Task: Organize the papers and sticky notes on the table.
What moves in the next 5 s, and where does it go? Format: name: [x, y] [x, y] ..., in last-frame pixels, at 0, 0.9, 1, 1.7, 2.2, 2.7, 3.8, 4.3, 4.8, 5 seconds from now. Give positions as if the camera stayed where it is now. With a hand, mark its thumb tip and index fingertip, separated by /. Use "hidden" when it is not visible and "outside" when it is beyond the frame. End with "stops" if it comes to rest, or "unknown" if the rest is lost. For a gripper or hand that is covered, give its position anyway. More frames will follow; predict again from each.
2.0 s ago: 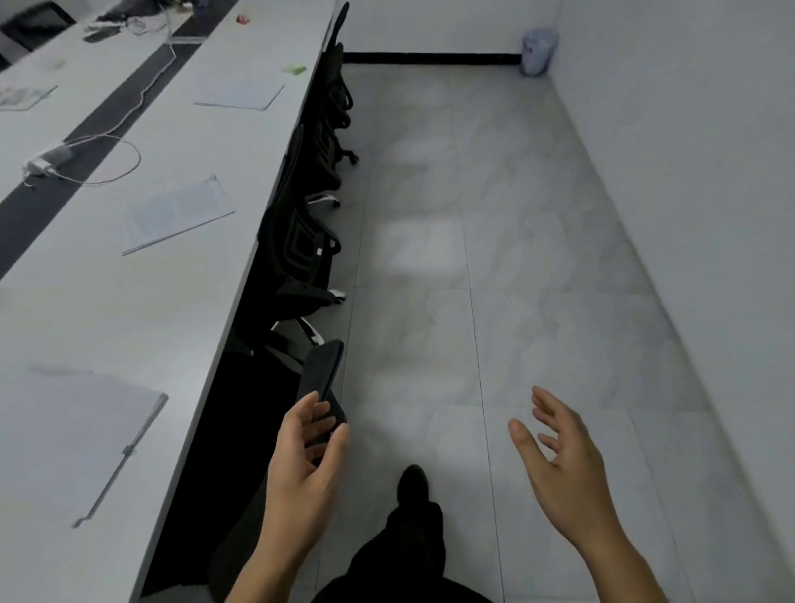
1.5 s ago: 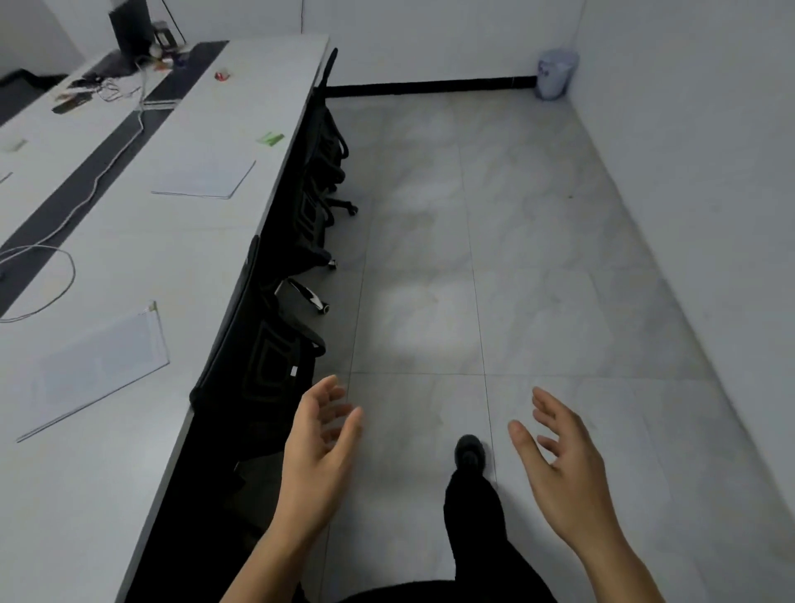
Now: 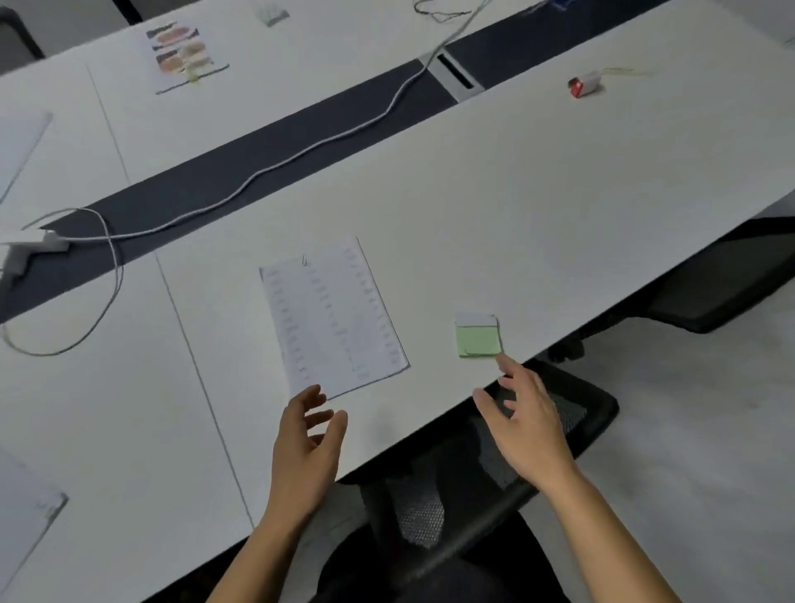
handwritten word list papers: [333, 321] [330, 321] [329, 324] [83, 423] outside hidden hidden hidden outside outside
green sticky note pad: [478, 336] [440, 358] [438, 362] [380, 380] outside outside hidden outside outside outside
left hand: [338, 410]/[320, 382] [335, 353]/[282, 342] [319, 360]/[278, 349] [116, 516]/outside unknown
right hand: [477, 390]/[495, 353] [423, 351]/[453, 334] [422, 353]/[447, 347] [389, 368]/[391, 355] outside unknown

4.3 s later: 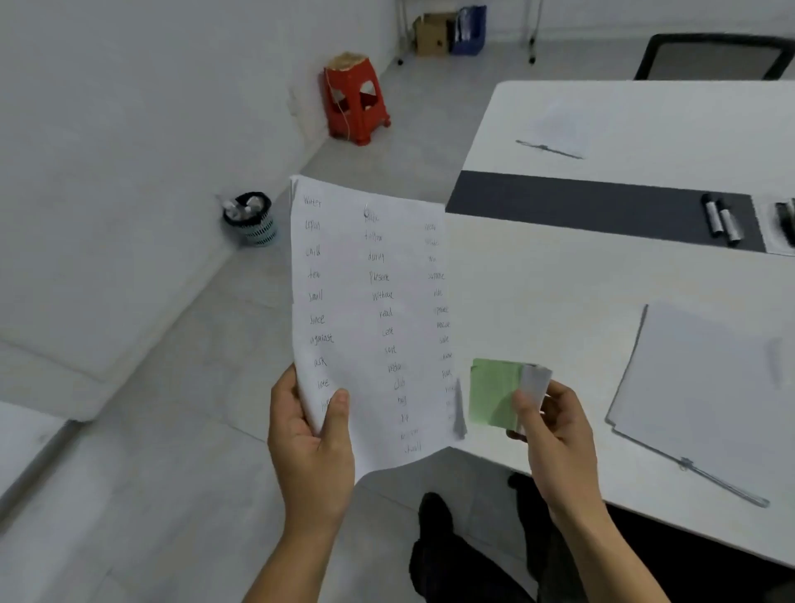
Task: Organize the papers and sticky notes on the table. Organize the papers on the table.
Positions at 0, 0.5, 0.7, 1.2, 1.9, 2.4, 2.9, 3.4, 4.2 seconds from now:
handwritten word list papers: [376, 326] [426, 324] [431, 340] [431, 337] [436, 343] stops
green sticky note pad: [507, 395] [487, 357] [488, 369] [500, 382] stops
left hand: [342, 393]/[314, 361] [392, 332]/[386, 312] [388, 347]/[383, 323] [397, 369]/[415, 348] [418, 315]/[435, 292] [587, 569]/[627, 539] outside unknown
right hand: [523, 392]/[527, 382] [497, 348]/[503, 348] [500, 360]/[504, 360] [469, 391]/[493, 373] [490, 456]/[530, 470] outside unknown

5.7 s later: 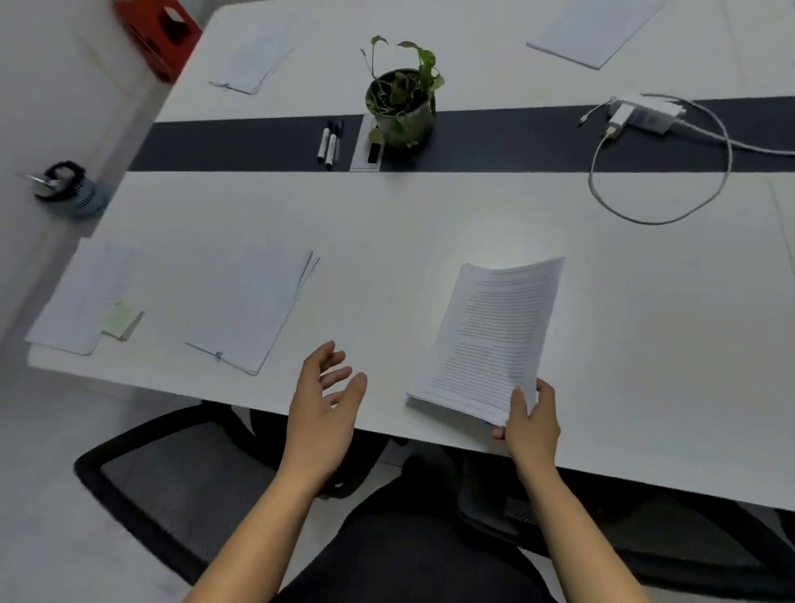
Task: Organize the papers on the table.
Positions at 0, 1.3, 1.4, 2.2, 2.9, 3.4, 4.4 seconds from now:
printed text document: [489, 338] [291, 323] [285, 326] [61, 462] outside outside outside
blank paper stack with blue clip: [252, 305] [247, 367] [223, 365] outside outside outside outside
left hand: [356, 374]/[336, 341] [223, 416]/[219, 406] [198, 416]/[192, 405] outside outside outside outside
right hand: [519, 390]/[527, 377] [333, 362]/[341, 350] [331, 368]/[338, 356] [129, 517]/[135, 495] outside [19, 313]/[39, 306] outside/[28, 288]

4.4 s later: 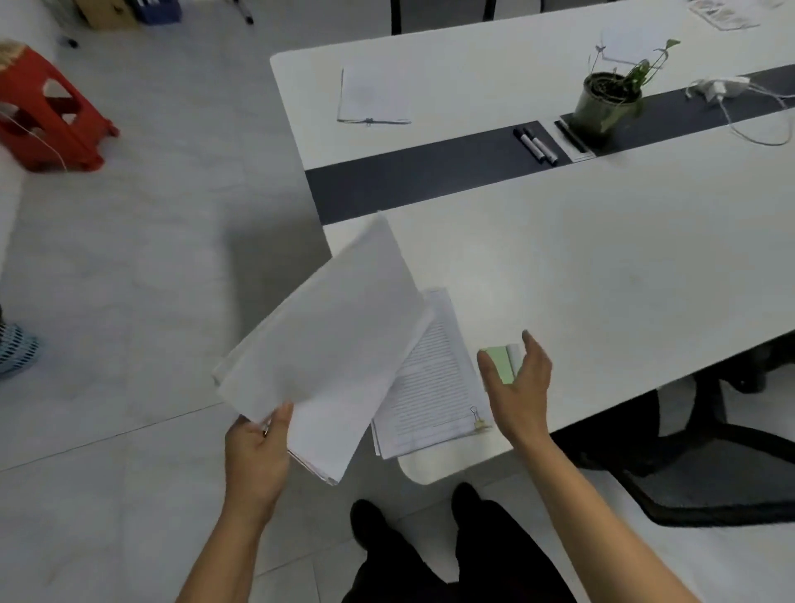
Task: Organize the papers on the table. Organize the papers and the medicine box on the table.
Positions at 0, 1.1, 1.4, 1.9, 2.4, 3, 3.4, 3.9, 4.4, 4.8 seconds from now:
blank paper stack with blue clip: [329, 348] [410, 368] [417, 367] [430, 356] [430, 356] [430, 356] hidden hidden hidden hidden
left hand: [289, 401]/[297, 395] [386, 407]/[382, 395] [398, 424]/[395, 400] [387, 380]/[361, 362] [223, 470]/[189, 451] outside outside [30, 42]/[13, 27] outside outside
right hand: [482, 354]/[525, 331] [472, 386]/[483, 363] [489, 419]/[488, 400] [524, 368]/[521, 350] [405, 369]/[397, 344] [148, 267]/[164, 240] [179, 136]/[191, 120] [148, 30]/[162, 17] outside outside

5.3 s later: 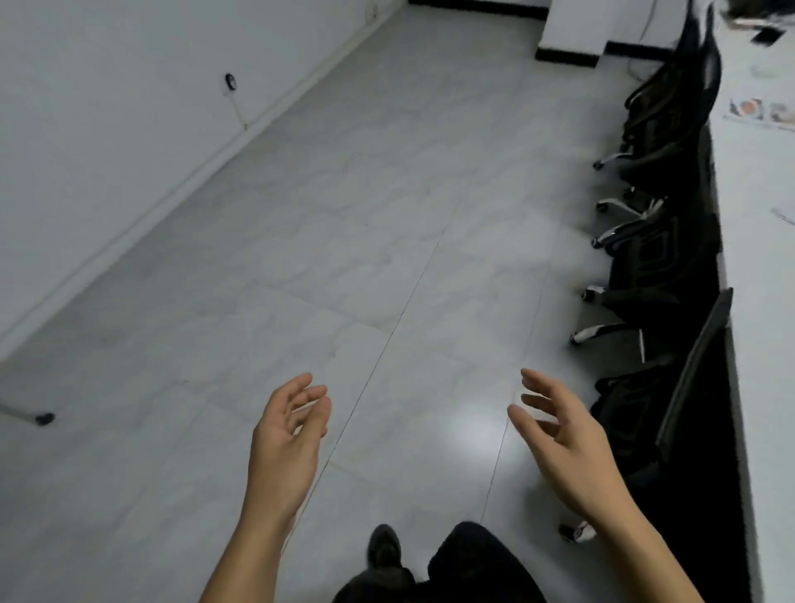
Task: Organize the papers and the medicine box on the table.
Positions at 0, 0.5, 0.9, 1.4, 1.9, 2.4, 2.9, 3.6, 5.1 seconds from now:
food picture papers with yellow clip: [761, 112] [761, 112] [761, 112] [761, 112] [761, 112] [761, 112] [765, 117] [765, 115] [574, 17]
small silver medicine pack: hidden [765, 70] [765, 70] [765, 70] [765, 70] [765, 70] [775, 72] [736, 78] outside
left hand: [324, 400]/[314, 374] [460, 153]/[458, 142] [476, 68]/[475, 60] outside outside outside [760, 72]/[784, 72] [733, 75]/[749, 71] [678, 0]/outside
right hand: [514, 408]/[521, 371] [582, 209]/[600, 197] [588, 97]/[603, 89] [640, 25]/[658, 18] outside outside [751, 100]/[759, 118] [750, 101]/[746, 114] [551, 6]/[553, 4]

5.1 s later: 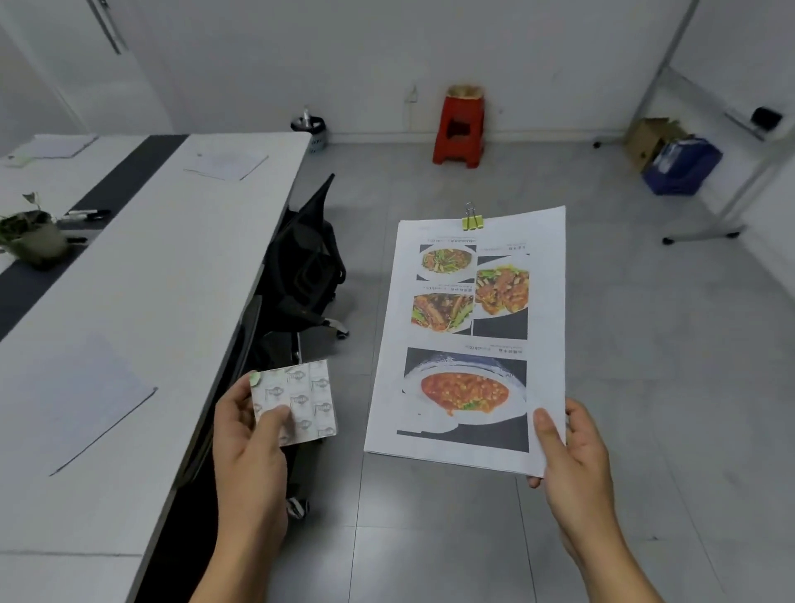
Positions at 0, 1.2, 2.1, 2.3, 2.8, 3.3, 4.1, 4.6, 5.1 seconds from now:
food picture papers with yellow clip: [472, 342] [432, 83] [356, 36] [333, 30] [263, 33] [193, 30] [43, 55] outside outside
small silver medicine pack: [293, 403] [363, 93] [317, 43] [302, 37] [249, 42] [182, 36] [62, 59] outside outside
left hand: [278, 408]/[259, 370] [358, 95]/[352, 80] [314, 44]/[307, 33] [300, 34]/[291, 29] [248, 38]/[239, 31] [179, 29]/[170, 27] [58, 51]/[47, 45] outside outside
right hand: [542, 411]/[535, 397] [461, 100]/[458, 94] [378, 42]/[375, 38] [355, 33]/[351, 28] [284, 28]/[279, 26] [215, 25]/[211, 22] [63, 39]/[58, 37] outside outside

